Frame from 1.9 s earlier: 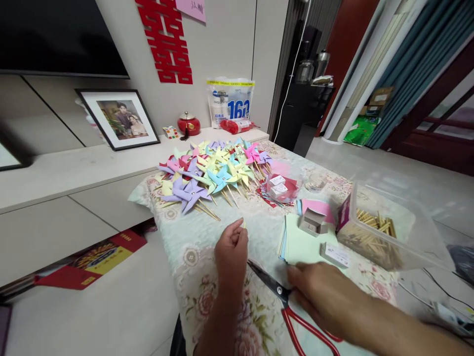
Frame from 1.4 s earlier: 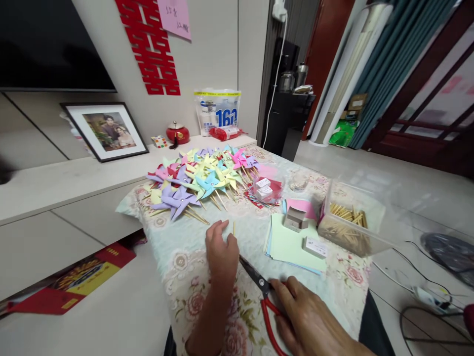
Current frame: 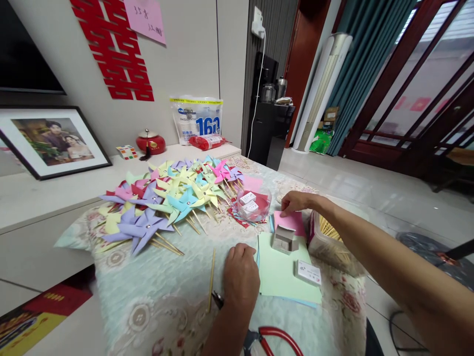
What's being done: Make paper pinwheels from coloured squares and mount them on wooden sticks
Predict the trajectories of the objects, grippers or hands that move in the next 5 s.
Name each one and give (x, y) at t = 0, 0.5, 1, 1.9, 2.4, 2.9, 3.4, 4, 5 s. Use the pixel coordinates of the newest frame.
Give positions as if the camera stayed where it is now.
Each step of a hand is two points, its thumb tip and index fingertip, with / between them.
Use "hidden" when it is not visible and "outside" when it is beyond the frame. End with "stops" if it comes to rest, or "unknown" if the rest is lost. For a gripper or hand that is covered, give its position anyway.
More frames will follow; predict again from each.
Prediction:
pink paper square: (290, 222) (291, 222) (290, 220) (290, 209) (253, 258) (235, 246) (237, 242) (237, 276) (230, 234)
left hand: (245, 258)/(257, 253) (246, 260)/(256, 253) (247, 260)/(256, 255) (241, 254)/(248, 246) (247, 246)/(254, 243) (238, 245)/(236, 234) (241, 251)/(238, 239) (229, 269)/(237, 267) (226, 247)/(226, 249)
right hand: (284, 216)/(283, 213) (288, 220)/(284, 214) (290, 210)/(288, 210) (292, 197)/(295, 197) (260, 236)/(264, 238) (258, 229)/(250, 225) (250, 253)/(250, 252) (253, 254)/(243, 261) (248, 261)/(240, 260)

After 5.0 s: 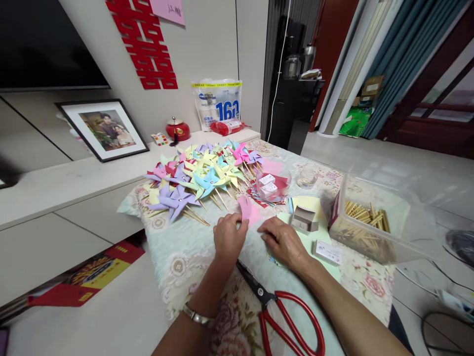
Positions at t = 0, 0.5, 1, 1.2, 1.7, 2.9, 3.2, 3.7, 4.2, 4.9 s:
pink paper square: (249, 211) (254, 226) (259, 226) (260, 224) (260, 222) (257, 236) (253, 235) (252, 232) (251, 232) (247, 233)
left hand: (245, 221)/(245, 223) (249, 230)/(251, 225) (241, 244)/(248, 238) (227, 249)/(237, 241) (235, 244)/(233, 225) (246, 245)/(249, 246) (245, 240)/(244, 243) (243, 235)/(241, 234) (242, 238)/(245, 234) (255, 249)/(257, 247)
right hand: (266, 235)/(258, 234) (273, 215)/(266, 210) (269, 226)/(269, 209) (270, 225)/(269, 209) (269, 226)/(269, 220) (271, 227)/(261, 222) (260, 240)/(258, 215) (261, 236)/(259, 216) (261, 236)/(256, 234) (261, 237)/(256, 237)

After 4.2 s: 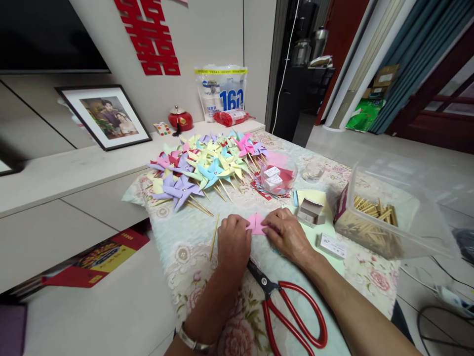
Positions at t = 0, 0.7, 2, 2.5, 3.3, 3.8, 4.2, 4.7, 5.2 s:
pink paper square: (256, 223) (251, 224) (256, 225) (261, 220) (261, 231) (262, 232) (261, 240) (261, 240) (262, 234)
left hand: (246, 229)/(249, 225) (259, 240)/(261, 238) (251, 238)/(255, 239) (250, 229)/(255, 230) (258, 229)/(259, 232) (262, 232)/(259, 230) (259, 229)/(258, 227) (260, 231)/(255, 225) (253, 232)/(254, 219)
right hand: (265, 227)/(261, 225) (265, 229)/(260, 228) (272, 219)/(267, 212) (279, 208)/(274, 204) (265, 225)/(264, 218) (265, 228)/(263, 222) (268, 227)/(261, 229) (271, 229)/(258, 231) (269, 223)/(263, 218)

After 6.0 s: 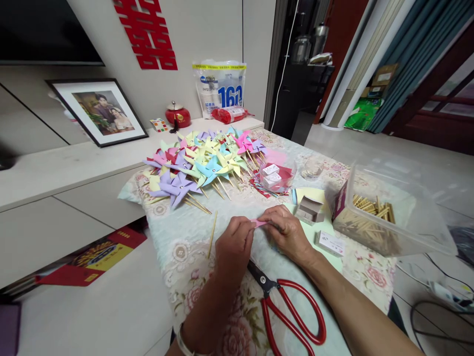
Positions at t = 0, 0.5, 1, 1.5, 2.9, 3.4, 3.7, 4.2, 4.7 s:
pink paper square: (258, 224) (256, 227) (248, 228) (248, 228) (251, 228) (250, 229) (248, 226) (245, 227) (251, 222)
left hand: (250, 228)/(257, 225) (245, 235)/(253, 235) (241, 239)/(248, 232) (236, 238)/(240, 228) (240, 237)/(246, 234) (238, 236)/(243, 224) (243, 234)/(235, 216) (234, 236)/(236, 217) (235, 227)/(233, 215)
right hand: (269, 222)/(258, 221) (272, 221)/(262, 221) (263, 234)/(254, 237) (262, 235)/(257, 240) (270, 224)/(263, 224) (258, 229)/(252, 215) (258, 230)/(252, 215) (253, 233)/(254, 235) (265, 216)/(259, 221)

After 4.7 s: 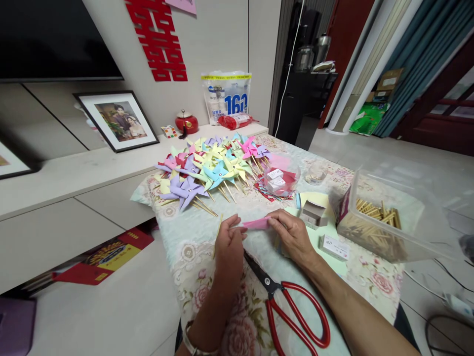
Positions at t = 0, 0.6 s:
pink paper square: (256, 224) (262, 246)
left hand: (240, 229)/(239, 217) (268, 235)/(272, 225)
right hand: (269, 219)/(264, 224) (268, 229)/(258, 233)

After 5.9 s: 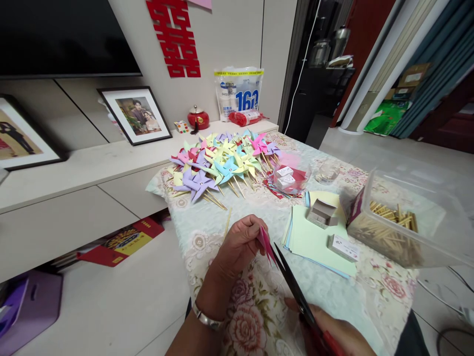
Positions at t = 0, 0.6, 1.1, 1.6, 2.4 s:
red-handled scissors: hidden hidden (319, 282) (280, 213) (295, 224)
pink paper square: (266, 244) (268, 243) (270, 235) (271, 227) (271, 245)
left hand: (261, 226)/(262, 233) (263, 225)/(263, 232) (265, 222)/(264, 227) (270, 222)/(266, 223) (274, 233)/(276, 222)

